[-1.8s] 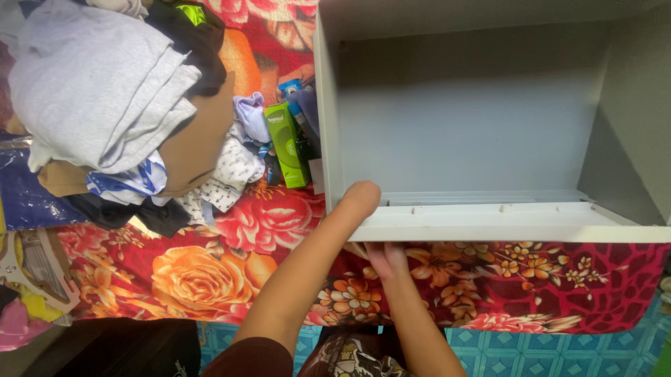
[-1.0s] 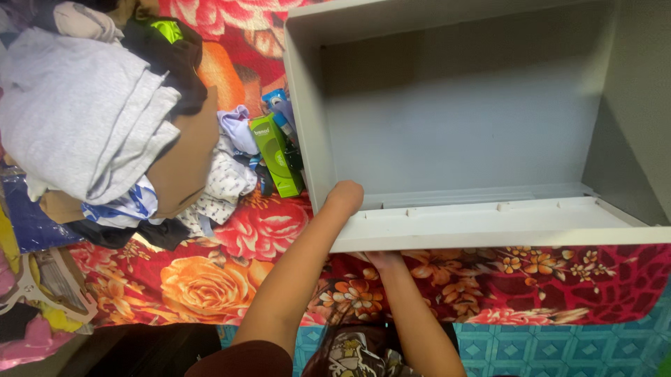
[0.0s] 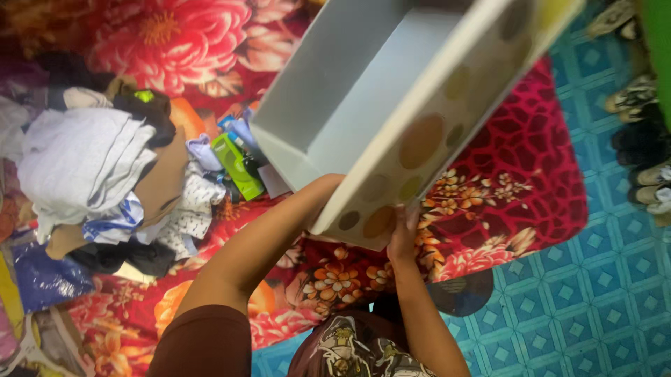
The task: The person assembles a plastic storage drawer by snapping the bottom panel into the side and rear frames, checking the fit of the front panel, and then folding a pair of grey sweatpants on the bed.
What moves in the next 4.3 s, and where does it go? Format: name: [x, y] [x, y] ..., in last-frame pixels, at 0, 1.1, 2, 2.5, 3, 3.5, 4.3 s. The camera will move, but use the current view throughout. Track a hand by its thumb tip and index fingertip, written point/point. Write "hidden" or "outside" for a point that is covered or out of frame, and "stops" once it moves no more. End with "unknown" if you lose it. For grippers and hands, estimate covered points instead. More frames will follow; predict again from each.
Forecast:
grey plastic drawer with polka-dot front: [398, 110] [380, 84] [401, 87] [400, 90] [378, 86] [373, 86] [390, 83]
left hand: [377, 192]/[380, 195] [299, 111]/[309, 102] [366, 126]/[333, 89] [407, 137]/[404, 103] [397, 144]/[374, 88] [390, 139]/[370, 84] [402, 120]/[386, 88]
right hand: [405, 210]/[412, 195] [411, 181]/[421, 156] [421, 180]/[436, 155] [415, 179]/[434, 158] [394, 178]/[417, 152] [387, 174]/[418, 140] [408, 128]/[421, 110]

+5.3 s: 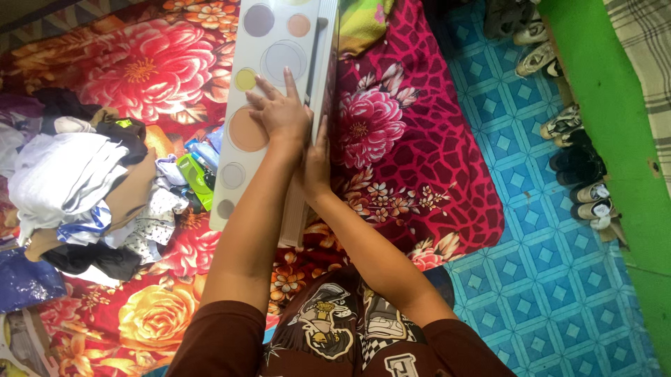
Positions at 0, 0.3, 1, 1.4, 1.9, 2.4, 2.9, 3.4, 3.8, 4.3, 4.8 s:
grey plastic drawer with polka-dot front: [278, 110] [265, 110] [259, 114] [259, 116] [259, 115] [252, 117] [279, 112] [280, 112] [284, 111] [275, 110] [284, 107]
left hand: [307, 108]/[284, 67] [281, 104]/[260, 67] [270, 113]/[246, 72] [268, 109]/[240, 68] [269, 111]/[242, 71] [271, 110]/[247, 75] [304, 113]/[283, 80] [308, 111]/[288, 83] [307, 113]/[289, 81] [301, 100]/[276, 74] [303, 111]/[295, 78]
right hand: [303, 137]/[322, 118] [269, 152]/[282, 118] [254, 156]/[258, 125] [255, 159]/[258, 124] [251, 156]/[255, 126] [290, 123]/[290, 115] [293, 74]/[305, 77] [296, 77]/[318, 65] [285, 75]/[308, 73] [272, 69]/[305, 65] [315, 71]/[323, 59]

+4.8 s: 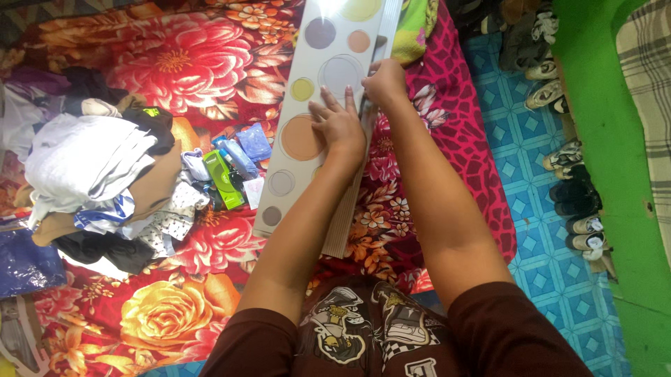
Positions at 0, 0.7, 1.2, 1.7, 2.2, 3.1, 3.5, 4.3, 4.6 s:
grey plastic drawer with polka-dot front: [329, 113] [325, 118] [340, 120] [345, 126] [343, 124] [320, 117] [312, 118] stops
left hand: [349, 119]/[346, 86] [290, 78]/[288, 76] [293, 87]/[325, 81] [306, 97]/[332, 88] [302, 92]/[324, 85] [347, 140]/[331, 82] [338, 134]/[326, 79] stops
right hand: [364, 82]/[371, 71] [347, 93]/[369, 89] [343, 90]/[384, 69] [357, 96]/[383, 85] [355, 91]/[377, 84] [344, 133]/[370, 91] [337, 125]/[364, 87] [340, 129]/[363, 92] [337, 126]/[358, 95]

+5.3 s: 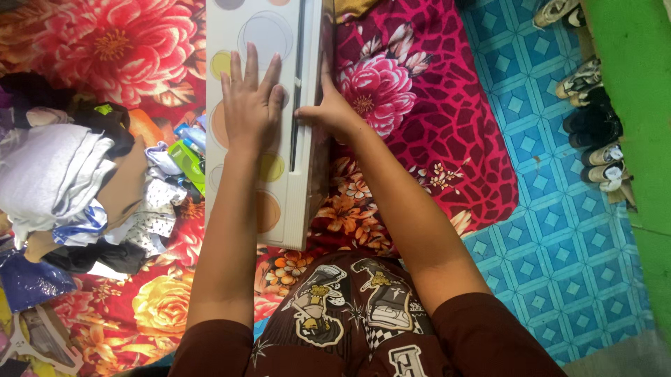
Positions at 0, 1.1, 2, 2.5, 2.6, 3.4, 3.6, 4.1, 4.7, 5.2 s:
grey plastic drawer with polka-dot front: [268, 96] [263, 94] [260, 95] [251, 98] [252, 101] [275, 107] [273, 103] [272, 105] [277, 103] [278, 105]
left hand: [283, 85]/[280, 54] [259, 72]/[258, 43] [254, 70]/[253, 41] [239, 69]/[237, 40] [240, 68]/[238, 41] [327, 137]/[301, 104] [304, 140]/[292, 105] [299, 126]/[290, 96] [305, 123]/[293, 92] [305, 123]/[293, 90]
right hand: [296, 114]/[322, 53] [285, 106]/[318, 48] [282, 105]/[314, 51] [257, 189]/[290, 170] [258, 197]/[288, 180] [300, 205]/[317, 185] [301, 207]/[307, 188] [297, 213]/[307, 185] [292, 200]/[290, 204] [296, 201]/[298, 206]

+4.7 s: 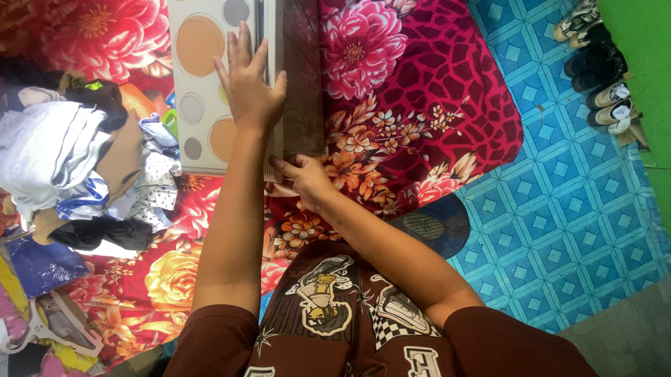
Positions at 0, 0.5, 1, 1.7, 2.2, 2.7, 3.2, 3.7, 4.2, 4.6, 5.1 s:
grey plastic drawer with polka-dot front: [250, 54] [251, 56] [245, 51] [258, 54] [241, 72] [230, 79] [220, 83] [227, 89] [237, 81] [241, 83] [253, 58]
left hand: [282, 77]/[267, 42] [282, 76]/[266, 39] [273, 73]/[257, 38] [248, 87]/[248, 70] [267, 173]/[238, 162] [227, 173]/[201, 154] [223, 185]/[195, 163] [236, 186]/[204, 163] [244, 173]/[220, 142] [255, 187]/[223, 145] [273, 112]/[257, 96]
right hand: [275, 160]/[275, 166] [279, 160]/[283, 168] [264, 151]/[281, 165] [255, 110]/[285, 97] [240, 122]/[276, 100] [250, 174]/[253, 138] [239, 171]/[247, 153] [245, 165]/[252, 150] [262, 152]/[265, 137] [257, 153]/[275, 143] [276, 107]/[292, 126]

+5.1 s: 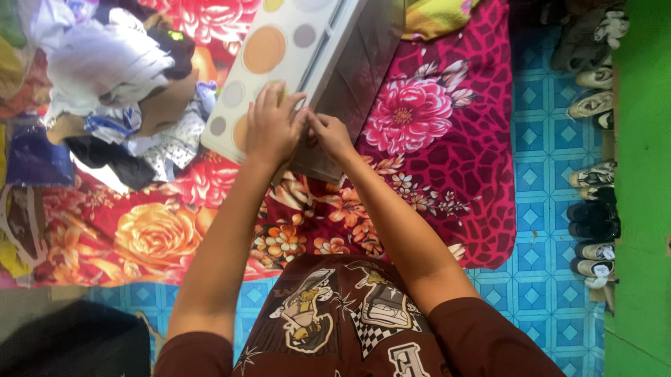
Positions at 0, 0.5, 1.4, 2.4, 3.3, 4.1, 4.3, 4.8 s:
grey plastic drawer with polka-dot front: [309, 65] [328, 71] [328, 67] [321, 74] [325, 60] [303, 64] [298, 66] [292, 69]
left hand: [307, 112]/[299, 94] [329, 115]/[312, 79] [328, 66]/[263, 30] [304, 60]/[254, 44] [361, 42]/[355, 13] [298, 33]/[281, 3] [300, 34]/[284, 3] [303, 39]/[299, 14]
right hand: [308, 111]/[312, 134] [343, 92]/[347, 112] [336, 103]/[362, 96] [331, 103]/[351, 100] [324, 111]/[337, 73] [305, 85]/[307, 85] [298, 87]/[300, 86] [280, 107]/[297, 94]

